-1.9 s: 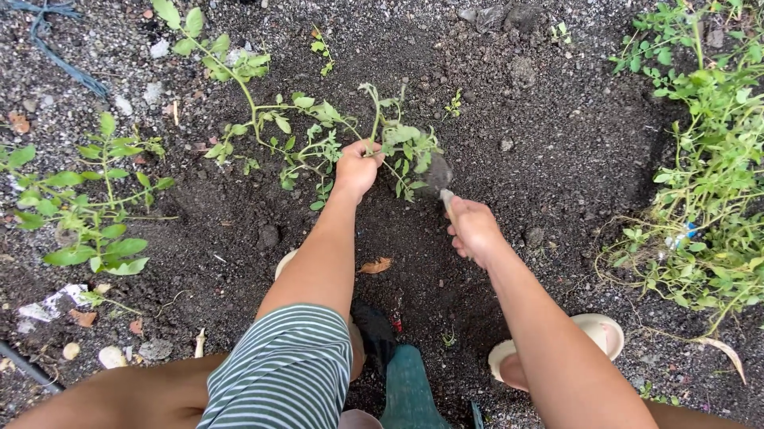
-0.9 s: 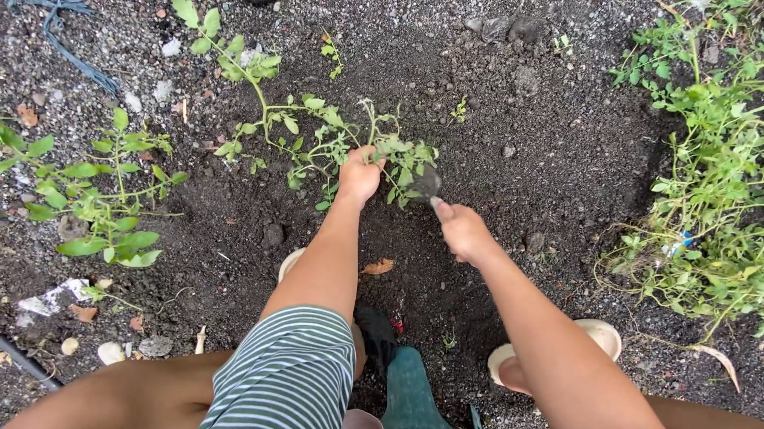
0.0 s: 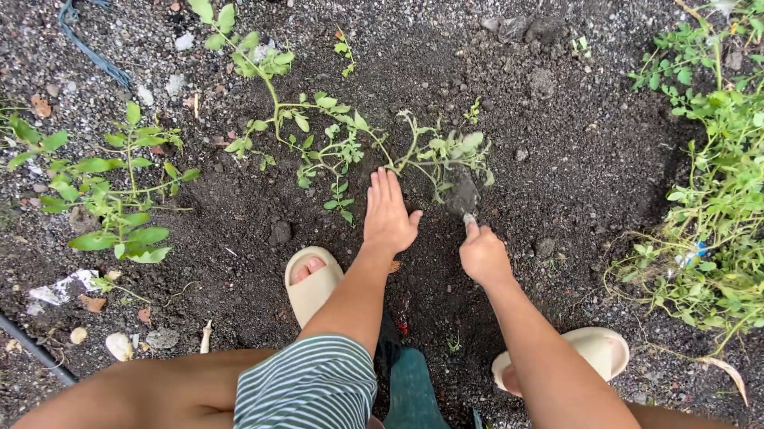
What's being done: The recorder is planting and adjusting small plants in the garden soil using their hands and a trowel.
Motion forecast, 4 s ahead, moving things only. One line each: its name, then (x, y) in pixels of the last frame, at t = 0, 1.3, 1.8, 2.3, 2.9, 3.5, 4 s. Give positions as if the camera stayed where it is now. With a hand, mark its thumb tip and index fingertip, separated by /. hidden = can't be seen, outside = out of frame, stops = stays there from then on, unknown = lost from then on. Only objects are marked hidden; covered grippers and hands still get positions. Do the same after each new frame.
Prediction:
hand trowel with wooden handle: (467, 212) (491, 139) (486, 179) (485, 191) (499, 222) (452, 214) (474, 209)
forked tomato seedling: (412, 150) (405, 140) (417, 151) (422, 154) (428, 139) stops
left hand: (418, 211)/(386, 170) (435, 133)/(422, 93) (451, 160)/(445, 124) (459, 175)/(439, 139) (465, 223)/(463, 176) (431, 240)/(415, 194) (423, 235)/(401, 187)
right hand: (474, 221)/(475, 237) (498, 165)/(503, 157) (504, 185)/(494, 198) (495, 197)/(494, 211) (486, 239)/(497, 241) (455, 233)/(449, 250) (481, 218)/(478, 246)

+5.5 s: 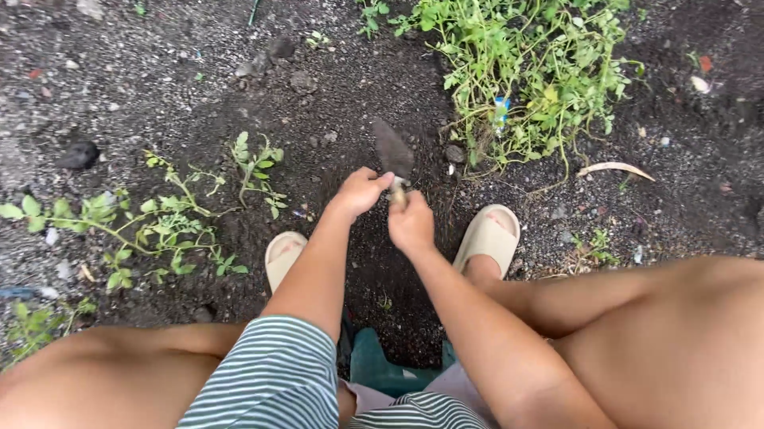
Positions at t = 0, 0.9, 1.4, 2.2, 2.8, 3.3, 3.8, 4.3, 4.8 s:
hand trowel with wooden handle: (398, 176) (379, 171) (395, 175) (447, 166) (423, 197) (510, 182) (347, 204) (511, 176) (401, 197)
bunch of uprooted leafy seedlings: (531, 72) (561, 81) (564, 135) stops
left hand: (390, 176)/(379, 179) (385, 166)/(385, 171) (400, 169)/(403, 177) (360, 188)/(358, 193) (383, 228)/(378, 230) (364, 225)/(360, 227) (333, 242)/(330, 243) (351, 231)/(348, 234) (364, 236)/(350, 219)
right hand: (396, 200)/(401, 201) (545, 172)/(558, 146) (441, 181)/(442, 189) (443, 185)/(449, 190) (417, 217)/(427, 223) (503, 188)/(503, 200) (351, 222)/(362, 228) (492, 178)/(497, 191) (409, 196)/(420, 203)

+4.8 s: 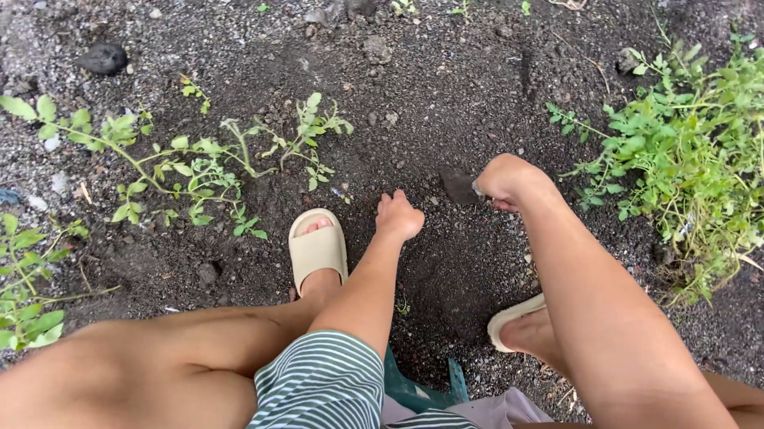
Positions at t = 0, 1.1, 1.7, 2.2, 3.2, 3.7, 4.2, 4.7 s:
hand trowel with wooden handle: (470, 187) (469, 188) (434, 193) (448, 189) (440, 205) (422, 178) (427, 181) (542, 152)
left hand: (411, 216)/(396, 193) (398, 203)/(379, 180) (391, 211)/(381, 185) (392, 218)/(382, 191) (391, 220)/(383, 189) (393, 220)/(381, 187) (390, 220)/(378, 186) (393, 224)/(376, 191)
right hand: (479, 189)/(491, 200) (471, 181)/(493, 195) (437, 190)/(449, 212) (444, 188)/(455, 211) (438, 204)/(445, 222) (419, 178)/(431, 193) (430, 185)/(429, 202) (555, 161)/(532, 167)

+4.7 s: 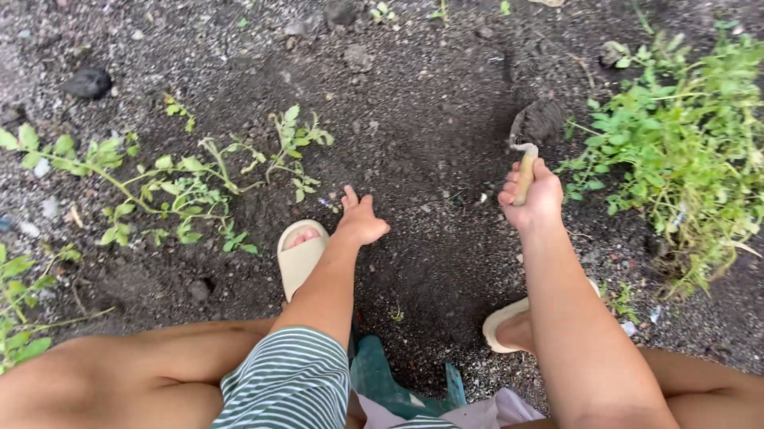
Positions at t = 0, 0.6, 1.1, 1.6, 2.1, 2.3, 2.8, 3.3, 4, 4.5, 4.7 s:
hand trowel with wooden handle: (526, 148) (454, 174) (449, 182) (444, 179) (441, 177) (443, 184) (430, 173) (415, 172) (494, 152) (415, 188) (426, 191)
left hand: (384, 227)/(366, 195) (384, 228)/(367, 193) (385, 230)/(372, 195) (359, 207)/(353, 163) (363, 210)/(358, 165) (361, 207)/(358, 163) (357, 204)/(359, 165) (351, 205)/(360, 167) (357, 202)/(358, 166) stops
right hand: (540, 155)/(518, 163) (457, 198)/(464, 191) (446, 198)/(452, 192) (449, 191)/(454, 200) (444, 182)/(464, 194) (443, 192)/(453, 206) (425, 182)/(431, 198) (411, 174)/(413, 187) (497, 176)/(501, 183) (429, 173)/(436, 179) (431, 194)/(440, 196)

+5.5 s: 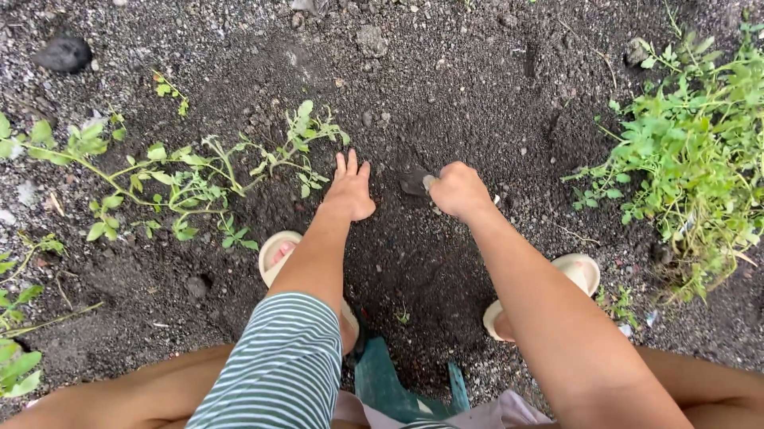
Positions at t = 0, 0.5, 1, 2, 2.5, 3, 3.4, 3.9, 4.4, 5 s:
hand trowel with wooden handle: (425, 181) (411, 188) (417, 194) (461, 183) (432, 176) (429, 161) (424, 159) (433, 174) (478, 155) (421, 158)
right hand: (426, 180)/(441, 191) (414, 208)/(418, 210) (418, 209)/(423, 205) (476, 165)/(479, 160) (431, 182)/(437, 187) (427, 170)/(436, 172) (422, 168)/(431, 164) (432, 184)/(437, 187) (488, 161)/(492, 169) (419, 174)/(429, 180)

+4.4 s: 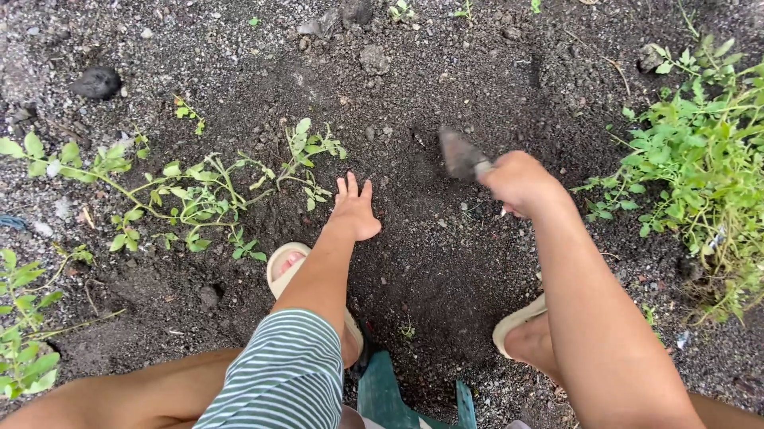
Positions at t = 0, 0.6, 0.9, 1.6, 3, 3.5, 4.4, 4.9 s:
hand trowel with wooden handle: (475, 166) (426, 170) (451, 148) (438, 202) (449, 171) (426, 185) (435, 185) (425, 182)
white woven plastic scrap: hidden hidden (449, 101) (655, 57) stops
right hand: (485, 170)/(490, 178) (424, 186)/(434, 192) (447, 157)/(447, 170) (440, 187)/(454, 178) (462, 185)/(462, 171) (440, 214)/(437, 193) (440, 203)/(444, 193) (433, 198)/(430, 195)

